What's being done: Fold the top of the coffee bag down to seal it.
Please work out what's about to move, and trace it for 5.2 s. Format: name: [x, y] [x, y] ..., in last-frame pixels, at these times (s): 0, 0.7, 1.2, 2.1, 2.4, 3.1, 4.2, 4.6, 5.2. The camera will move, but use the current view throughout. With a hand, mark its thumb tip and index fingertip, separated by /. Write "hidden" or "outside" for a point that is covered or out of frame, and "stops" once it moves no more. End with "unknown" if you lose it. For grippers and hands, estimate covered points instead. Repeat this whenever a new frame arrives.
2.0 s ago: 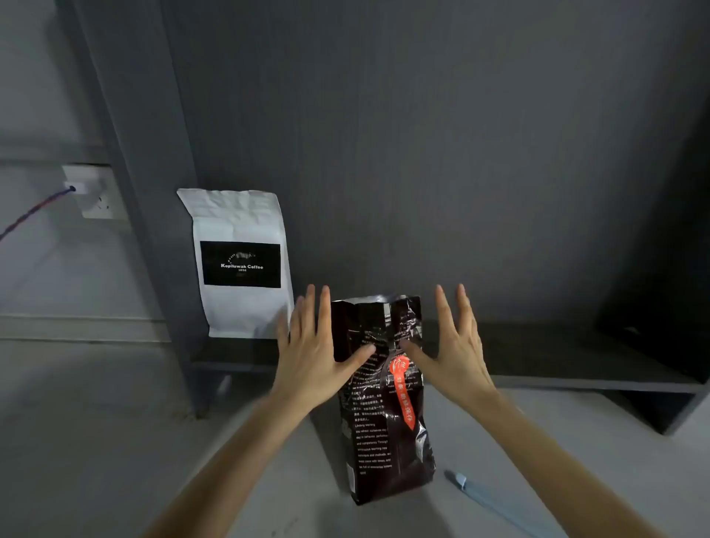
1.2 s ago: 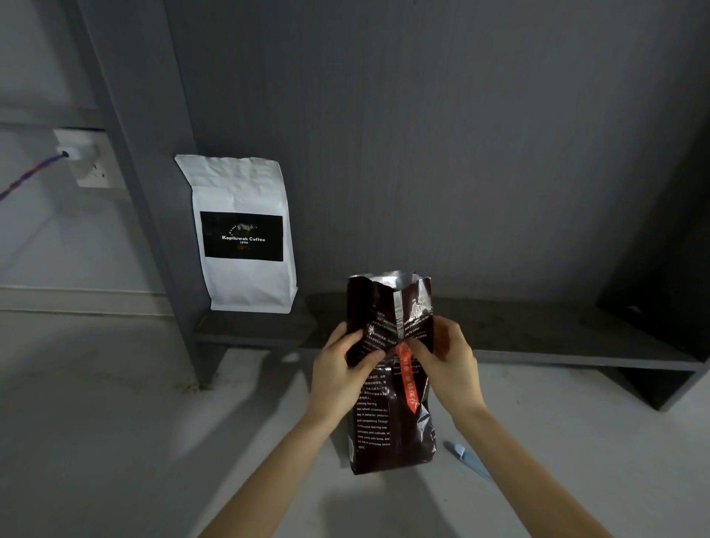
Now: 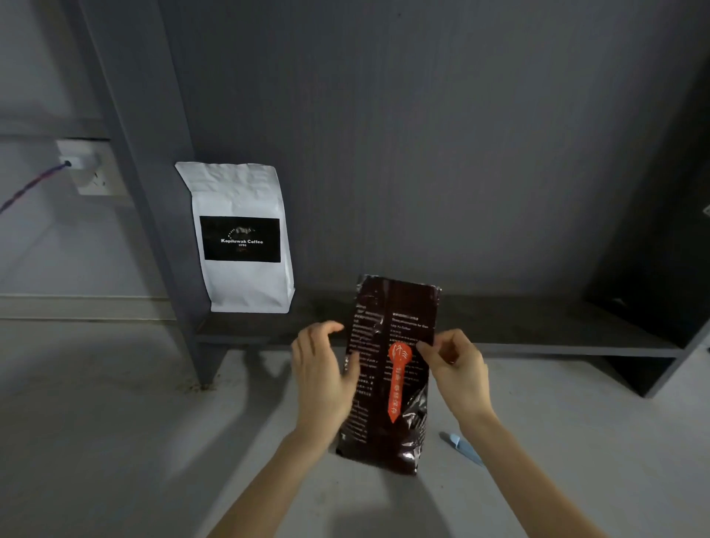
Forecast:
dark brown coffee bag: [389, 375] [376, 364] [370, 373] [367, 392] [369, 394] [368, 393] [372, 382] stops
left hand: [356, 352]/[343, 324] [364, 366]/[360, 340] [354, 344]/[361, 341] [334, 348]/[351, 339] [341, 335]/[352, 339] [345, 354]/[348, 353] [342, 353]/[336, 353] [349, 346]/[331, 325] [344, 358]/[326, 320]
right hand: [421, 342]/[430, 352] [368, 363]/[357, 346] [400, 346]/[402, 328] [415, 348]/[398, 339] [414, 342]/[398, 340] [395, 348]/[398, 352] [400, 354]/[396, 354] [401, 342]/[402, 339] [427, 364]/[420, 358]

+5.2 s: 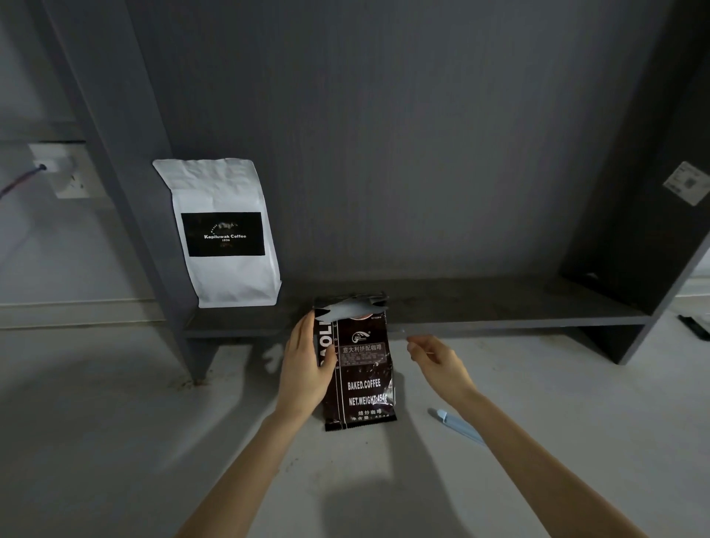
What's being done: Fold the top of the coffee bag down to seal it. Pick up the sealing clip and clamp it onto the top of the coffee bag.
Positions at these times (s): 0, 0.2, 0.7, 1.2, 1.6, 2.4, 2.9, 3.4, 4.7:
light blue sealing clip: [464, 428] [464, 428] [464, 428] [471, 433] [436, 377] [371, 375] [354, 370] [359, 348] [392, 301]
left hand: [330, 343]/[311, 308] [331, 362]/[314, 327] [428, 414]/[428, 380] [443, 424]/[448, 403] [406, 363]/[411, 351] [326, 366]/[335, 359] [296, 355]/[304, 344] [295, 344]/[304, 335] [335, 336]/[339, 326]
right hand: [411, 344]/[404, 339] [426, 360]/[420, 352] [477, 431]/[472, 412] [484, 439]/[468, 423] [442, 385]/[433, 369] [372, 378]/[366, 360] [388, 391]/[383, 382] [404, 364]/[388, 350] [429, 328]/[426, 315]

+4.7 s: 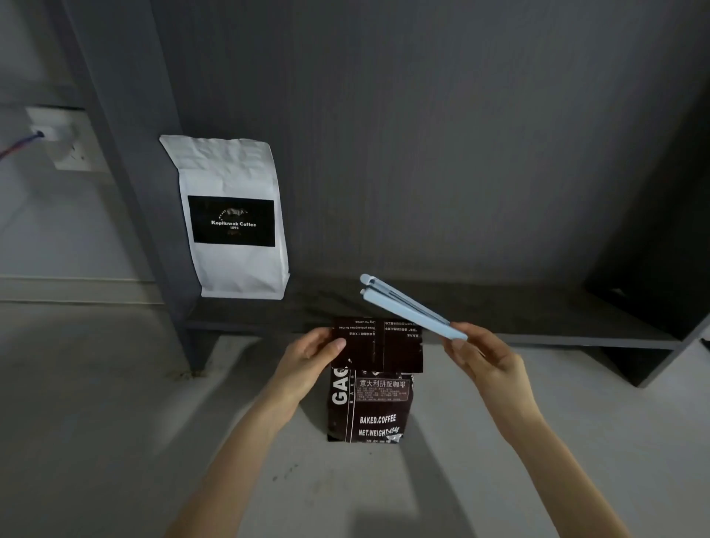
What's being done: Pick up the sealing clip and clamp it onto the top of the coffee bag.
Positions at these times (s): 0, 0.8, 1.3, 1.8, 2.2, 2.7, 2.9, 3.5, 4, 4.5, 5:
dark brown coffee bag: [372, 380] [375, 399] [375, 402] [374, 399] [374, 399] [375, 401] [376, 402] [373, 398] [373, 387] [374, 387] [355, 263]
light blue sealing clip: [412, 310] [380, 353] [375, 355] [376, 353] [377, 356] [377, 357] [376, 357] [373, 354] [369, 336] [372, 335] [349, 206]
left hand: [346, 341]/[351, 332] [346, 368]/[344, 351] [346, 370]/[344, 350] [347, 367]/[345, 340] [347, 368]/[344, 339] [344, 358]/[340, 349] [345, 360]/[341, 352] [342, 355]/[340, 346] [352, 395]/[347, 360] [349, 394]/[347, 364] [326, 268]/[317, 240]
right hand: [450, 342]/[448, 329] [426, 364]/[424, 345] [423, 365]/[425, 351] [424, 362]/[426, 349] [425, 361]/[426, 347] [425, 365]/[425, 351] [427, 363]/[428, 349] [423, 359]/[423, 342] [399, 398]/[405, 359] [395, 406]/[395, 382] [377, 278]/[379, 259]

